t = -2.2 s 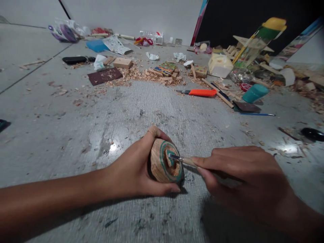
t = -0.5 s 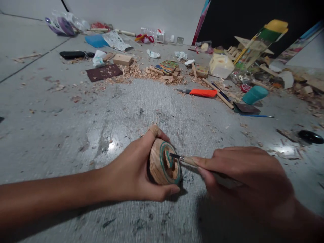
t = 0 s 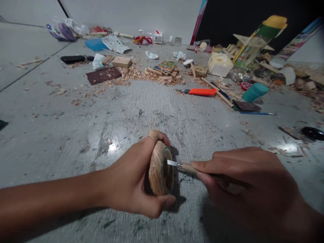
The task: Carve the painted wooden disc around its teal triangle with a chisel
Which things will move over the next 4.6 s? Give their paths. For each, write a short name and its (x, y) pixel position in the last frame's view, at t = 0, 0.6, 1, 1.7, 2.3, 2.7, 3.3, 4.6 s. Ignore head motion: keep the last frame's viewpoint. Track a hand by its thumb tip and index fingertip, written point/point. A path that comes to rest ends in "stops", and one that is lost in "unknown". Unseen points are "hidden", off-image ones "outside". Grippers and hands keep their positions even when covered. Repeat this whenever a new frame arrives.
wooden disc with teal rings and triangle: (161, 169) (162, 171) (162, 171) (162, 155) (147, 125) (144, 119) (148, 160) (152, 181)
small chisel with wooden handle: (191, 169) (193, 175) (188, 175) (204, 146) (215, 129) (212, 130) (204, 151) (191, 172)
left hand: (173, 204)/(169, 151) (174, 208)/(170, 153) (176, 208)/(170, 155) (175, 187)/(170, 136) (160, 130)/(158, 120) (154, 124)/(154, 113) (161, 120)/(174, 146) (165, 133)/(180, 164)
right hand: (202, 173)/(190, 175) (205, 179)/(202, 190) (198, 184)/(195, 193) (209, 148)/(206, 151) (222, 133)/(219, 132) (217, 134)/(216, 133) (211, 153)/(206, 153) (207, 182)/(191, 175)

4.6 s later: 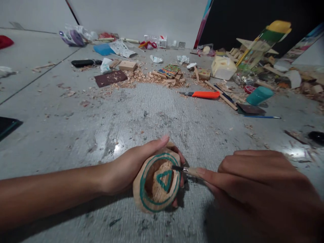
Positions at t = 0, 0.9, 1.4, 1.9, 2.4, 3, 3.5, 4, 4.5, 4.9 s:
wooden disc with teal rings and triangle: (157, 180) (156, 179) (154, 182) (153, 177) (157, 174) (159, 183) (155, 185) (152, 180) (150, 191) (148, 187)
small chisel with wooden handle: (196, 173) (191, 170) (190, 175) (184, 170) (191, 170) (191, 176) (183, 191) (191, 195) (181, 198) (178, 194)
left hand: (170, 134)/(185, 165) (168, 131)/(183, 160) (173, 138)/(183, 170) (167, 134)/(180, 157) (166, 131)/(179, 153) (172, 144)/(181, 169) (164, 149)/(174, 165) (156, 143)/(168, 149) (157, 158)/(172, 167) (159, 157)/(169, 170)
right hand: (213, 184)/(196, 176) (199, 173)/(191, 171) (202, 180)/(193, 190) (190, 174)/(185, 178) (196, 168)/(191, 174) (194, 172)/(201, 188) (189, 202)/(190, 220) (198, 197)/(191, 203) (189, 205)/(180, 217) (185, 201)/(198, 232)

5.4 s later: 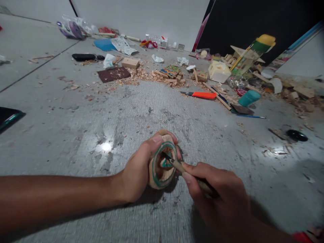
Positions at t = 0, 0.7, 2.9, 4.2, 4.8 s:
wooden disc with teal rings and triangle: (163, 163) (164, 163) (160, 156) (166, 153) (176, 126)
small chisel with wooden handle: (181, 168) (188, 167) (178, 162) (221, 134) (213, 127)
left hand: (172, 137)/(175, 145) (172, 138)/(176, 144) (165, 130)/(172, 130) (171, 163)/(176, 152) (170, 128)/(173, 126)
right hand: (188, 174)/(180, 179) (195, 171)/(190, 182) (184, 167)/(175, 174) (228, 139)/(222, 136) (215, 131)/(207, 122)

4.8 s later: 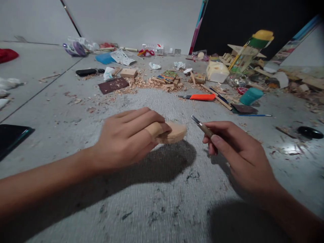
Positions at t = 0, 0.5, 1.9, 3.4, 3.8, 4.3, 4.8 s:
wooden disc with teal rings and triangle: (170, 133) (168, 135) (173, 167) (172, 167) (171, 158) (178, 161) (170, 164)
small chisel with wooden handle: (208, 132) (208, 132) (189, 184) (186, 176) (213, 146) (204, 153) (201, 152)
left hand: (163, 136)/(167, 133) (161, 135)/(165, 133) (186, 167)/(183, 150) (180, 160)/(179, 147) (179, 149)/(176, 140) (183, 154)/(182, 139) (183, 198)/(180, 149)
right hand: (211, 136)/(202, 127) (213, 135)/(204, 127) (188, 174)/(185, 178) (191, 173)/(186, 176) (200, 147)/(203, 154) (194, 155)/(188, 142) (193, 157)/(192, 159)

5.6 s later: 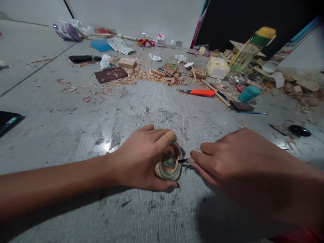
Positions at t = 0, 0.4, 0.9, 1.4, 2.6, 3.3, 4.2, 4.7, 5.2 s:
small chisel with wooden handle: (196, 161) (193, 165) (198, 166) (193, 167) (192, 166) (190, 170) (191, 165) (191, 163) (196, 162)
left hand: (180, 189)/(174, 151) (178, 194)/(172, 154) (176, 191)/(172, 149) (175, 191)/(172, 149) (178, 192)/(172, 149) (176, 191)/(173, 146) (176, 193)/(174, 146) (177, 191)/(175, 147) (175, 194)/(174, 146)
right hand: (198, 164)/(207, 171) (201, 169)/(197, 172) (198, 168)/(189, 166) (196, 168)/(197, 175) (197, 169)/(199, 178) (195, 171)/(185, 165) unknown

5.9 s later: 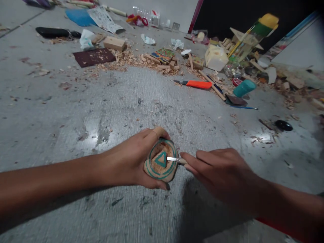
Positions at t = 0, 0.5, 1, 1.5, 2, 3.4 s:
small chisel with wooden handle: (186, 162) (190, 160) (186, 163) (190, 162) (185, 161) (213, 135)
left hand: (171, 194)/(169, 143) (170, 194)/(168, 144) (171, 194)/(168, 144) (170, 192)/(167, 144) (168, 188)/(168, 141) unknown
right hand: (189, 165)/(182, 160) (194, 161)/(197, 166) (194, 165)/(182, 157) (194, 165)/(187, 162) (190, 165)/(179, 154) (212, 135)/(202, 134)

